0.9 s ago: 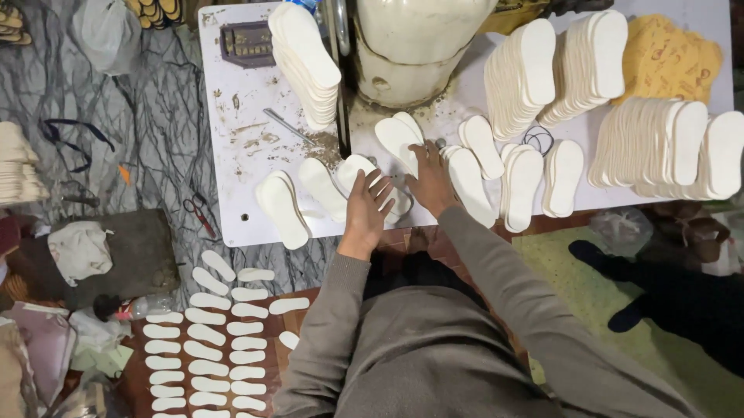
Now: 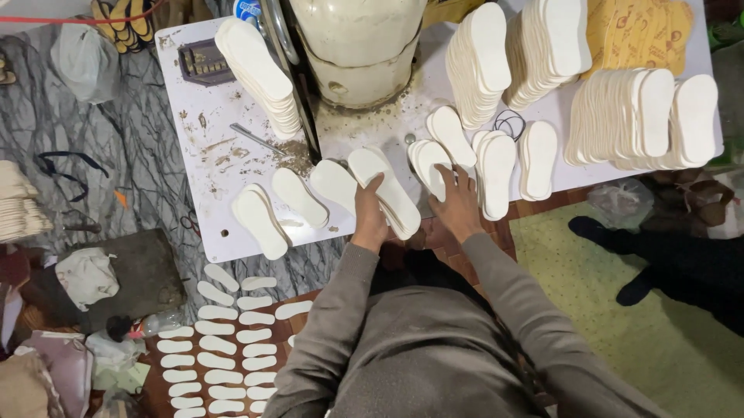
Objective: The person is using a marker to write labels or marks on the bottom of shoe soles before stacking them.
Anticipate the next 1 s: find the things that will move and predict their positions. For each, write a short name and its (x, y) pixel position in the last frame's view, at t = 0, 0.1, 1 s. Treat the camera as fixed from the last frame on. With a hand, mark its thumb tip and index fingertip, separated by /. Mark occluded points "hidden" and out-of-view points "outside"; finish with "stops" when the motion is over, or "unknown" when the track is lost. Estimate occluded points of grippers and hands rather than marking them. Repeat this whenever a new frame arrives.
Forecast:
small stack of white shoe soles: (385, 192) (388, 194) (491, 162)
small stack of white shoe soles: (435, 173) (435, 170) (515, 174)
left hand: (379, 172)/(367, 173) (386, 172)/(370, 175) (508, 181)/(476, 136)
right hand: (433, 194)/(437, 164) (432, 193)/(439, 161) (516, 187)/(547, 135)

